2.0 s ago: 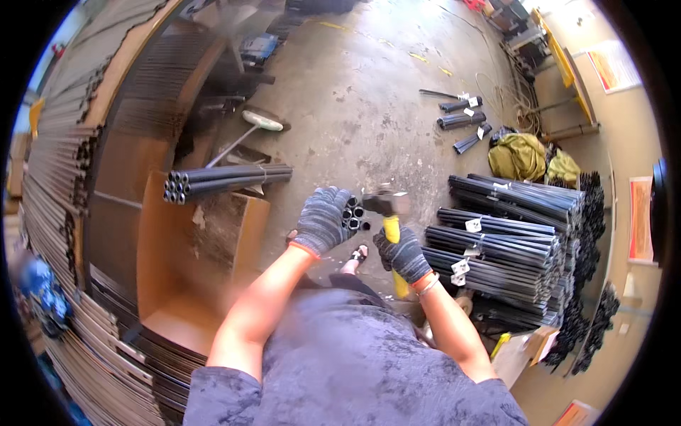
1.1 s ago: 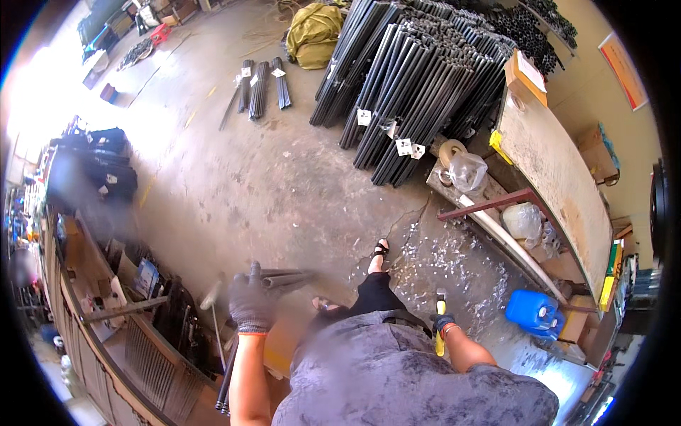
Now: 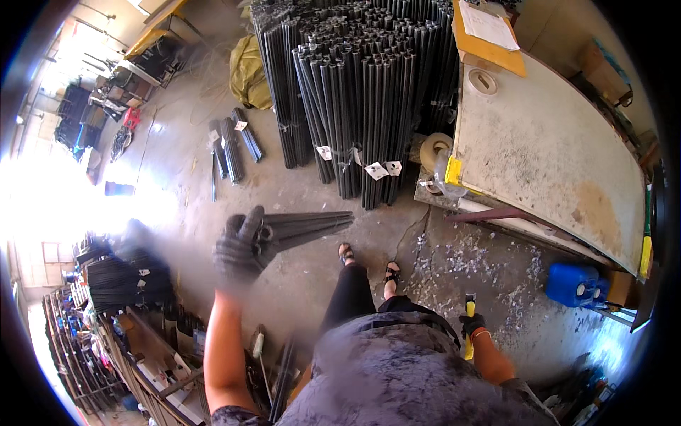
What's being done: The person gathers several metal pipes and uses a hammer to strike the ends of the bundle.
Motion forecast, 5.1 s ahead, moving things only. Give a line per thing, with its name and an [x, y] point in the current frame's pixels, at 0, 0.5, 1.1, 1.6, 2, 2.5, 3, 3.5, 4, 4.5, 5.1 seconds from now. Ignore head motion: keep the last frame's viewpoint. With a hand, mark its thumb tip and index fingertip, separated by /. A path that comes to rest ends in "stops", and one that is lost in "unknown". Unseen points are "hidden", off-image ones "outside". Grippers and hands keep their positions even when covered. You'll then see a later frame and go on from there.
hammer with yellow handle: [470, 313] [441, 326] [427, 320] [430, 301] [431, 296] [434, 296] [428, 306] [441, 295] [472, 258] [426, 262] [459, 326]
bundle of dark metal pipes: [295, 229] [295, 143] [317, 115] [316, 112] [281, 138] [284, 113] [302, 104] stops
left hand: [271, 241]/[261, 210] [283, 125]/[286, 97] [307, 94]/[297, 80] [318, 83]/[309, 66] [265, 120]/[258, 99] [276, 94]/[272, 72] [296, 90]/[282, 77] [311, 199]/[302, 187] [338, 373]/[330, 376] [324, 420]/outside [280, 424]/outside
right hand: [459, 318]/[465, 320] [429, 332]/[437, 337] [415, 327]/[421, 333] [416, 311]/[426, 317] [417, 305]/[426, 309] [420, 305]/[429, 310] [412, 317]/[421, 324] [434, 301]/[444, 306] [473, 271]/[479, 267] [433, 273]/[439, 270] [457, 338]/[470, 326]

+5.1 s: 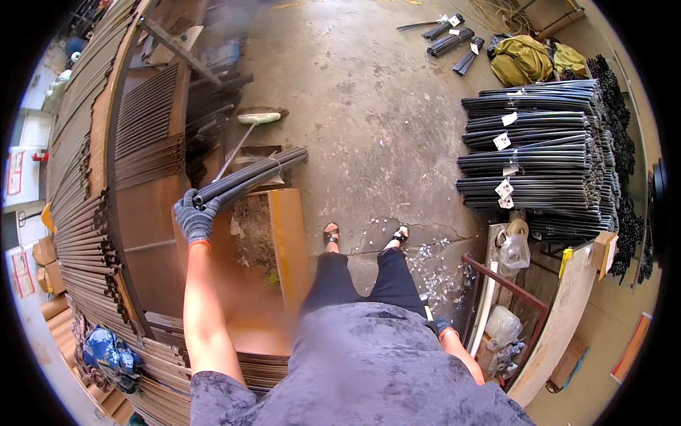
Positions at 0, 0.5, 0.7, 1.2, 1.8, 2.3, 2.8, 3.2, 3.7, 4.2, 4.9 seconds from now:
hammer with yellow handle: [429, 314] [444, 300] [448, 297] [441, 259] [402, 192] [363, 196] [425, 184] [371, 206] [385, 184] [410, 211] [366, 213]
bundle of dark metal pipes: [247, 178] [265, 171] [293, 187] [320, 201] [310, 176] [332, 173] [341, 180] [355, 189] [358, 192] [361, 189] [370, 192]
left hand: [217, 201]/[194, 191] [281, 189]/[272, 154] [312, 203]/[317, 170] [359, 213]/[357, 187] [322, 206]/[274, 183] [299, 197]/[306, 184] [331, 204]/[329, 186] [336, 216]/[344, 205] [341, 222]/[346, 206] [343, 222]/[331, 217] [351, 235]/[338, 221]
right hand: [422, 320]/[430, 323] [436, 308]/[441, 312] [440, 304]/[444, 308] [432, 272]/[437, 268] [389, 221]/[400, 194] [361, 218]/[376, 200] [372, 200]/[387, 179] [362, 231]/[374, 211] [361, 209]/[372, 199] [362, 217]/[375, 212] [352, 242]/[366, 232]

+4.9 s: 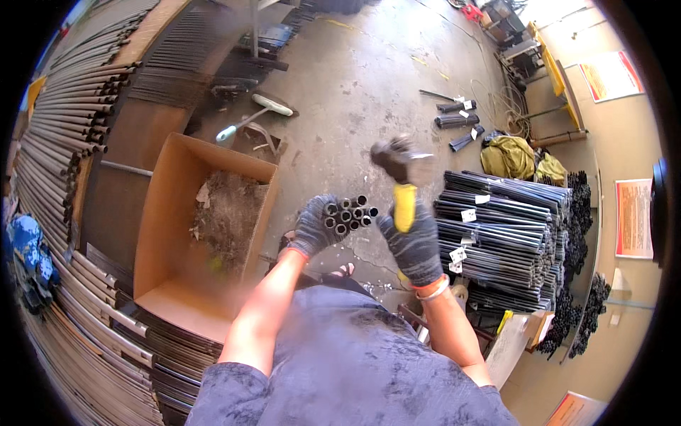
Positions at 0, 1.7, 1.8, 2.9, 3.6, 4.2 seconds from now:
hammer with yellow handle: [404, 202] [416, 235] [430, 238] [400, 214] [388, 235] [410, 210]
left hand: [352, 231]/[344, 215] [337, 221]/[334, 207] [338, 221]/[334, 207] [341, 218]/[335, 210] [346, 218]/[341, 206] [339, 215]/[333, 206]
right hand: [382, 223]/[397, 218] [386, 249]/[400, 244] [392, 247]/[405, 243] [379, 230]/[392, 232] [367, 231]/[379, 222] [378, 224]/[391, 220]

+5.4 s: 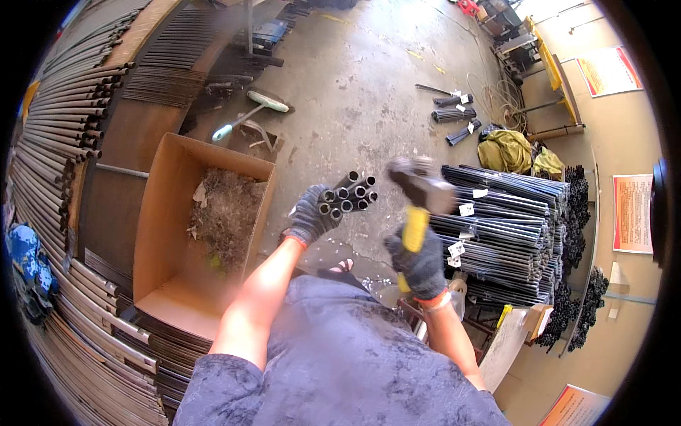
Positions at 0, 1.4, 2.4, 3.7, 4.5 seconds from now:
hammer with yellow handle: [416, 224] [430, 244] [372, 231] [382, 238] [393, 233]
bundle of dark metal pipes: [347, 195] [353, 194] [350, 206] [344, 204] [350, 248]
left hand: [338, 209]/[333, 200] [344, 215]/[340, 198] [346, 217]/[342, 203] [344, 220]/[343, 204] [357, 260]/[365, 229]
right hand: [388, 243]/[399, 244] [386, 238]/[396, 236] [359, 247]/[371, 243] [366, 260]/[375, 256] [384, 248]/[374, 244]

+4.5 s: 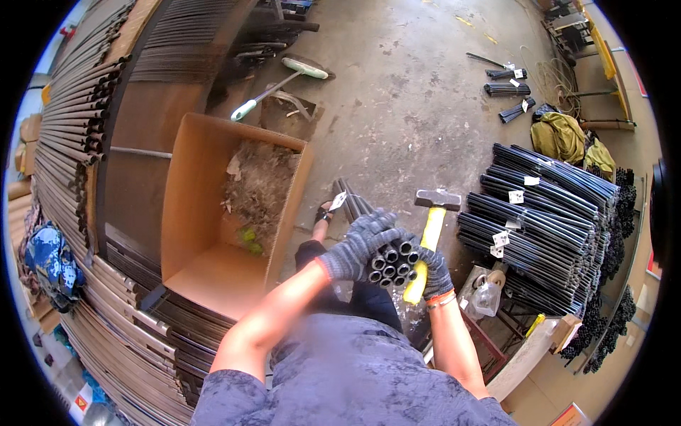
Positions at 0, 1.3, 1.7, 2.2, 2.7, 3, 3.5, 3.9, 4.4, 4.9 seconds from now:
hammer with yellow handle: [432, 232] [512, 223] [459, 228] [462, 232] [472, 227] [466, 233] [450, 223] [448, 225] [453, 203] [475, 182]
bundle of dark metal pipes: [381, 247] [414, 167] [420, 169] [418, 174] [413, 180] [419, 184] [414, 186] [412, 186] [404, 184] [392, 183]
left hand: [388, 261]/[400, 228] [416, 183]/[418, 163] [420, 179]/[426, 166] [418, 187]/[425, 165] [414, 201]/[410, 165] [417, 205]/[416, 174] [413, 202]/[411, 173] [407, 201]/[407, 177] [401, 194]/[412, 177] [388, 173]/[404, 171]
right hand: [419, 249]/[409, 242] [488, 236]/[506, 216] [443, 237]/[461, 223] [446, 241]/[463, 232] [447, 239]/[463, 235] [445, 235]/[458, 227] [439, 232]/[448, 235] [431, 233]/[443, 233] [428, 227]/[440, 232] [444, 208]/[457, 213]

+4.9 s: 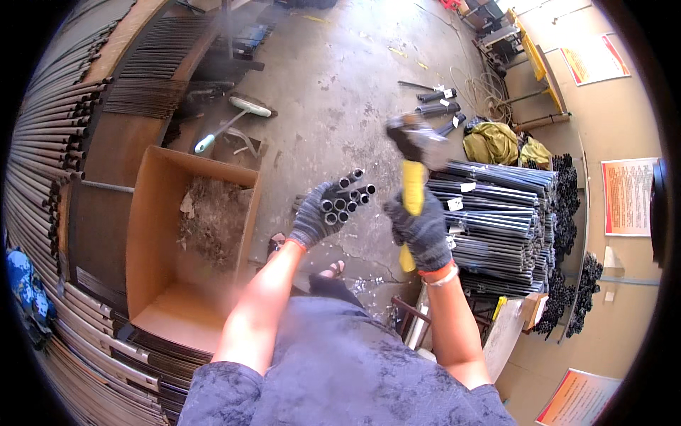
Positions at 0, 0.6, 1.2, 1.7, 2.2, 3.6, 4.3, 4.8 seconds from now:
hammer with yellow handle: [413, 183] [412, 190] [384, 195] [423, 198] [450, 248] [380, 233] [429, 215] [382, 226]
bundle of dark metal pipes: [345, 198] [353, 200] [349, 198] [344, 193] [354, 193] [363, 192] [355, 191] [358, 195]
left hand: [340, 190]/[354, 187] [343, 184]/[358, 188] [346, 204]/[353, 185] [344, 193]/[360, 179] [346, 181]/[361, 181] [360, 204]/[359, 182] [355, 199]/[360, 185] [363, 197]/[367, 184]
right hand: [390, 208]/[402, 210] [390, 196]/[400, 199] [367, 221]/[378, 218] [389, 216]/[400, 216] [404, 246]/[410, 247] [370, 248]/[378, 239] [388, 220]/[396, 218] [369, 235]/[378, 234]

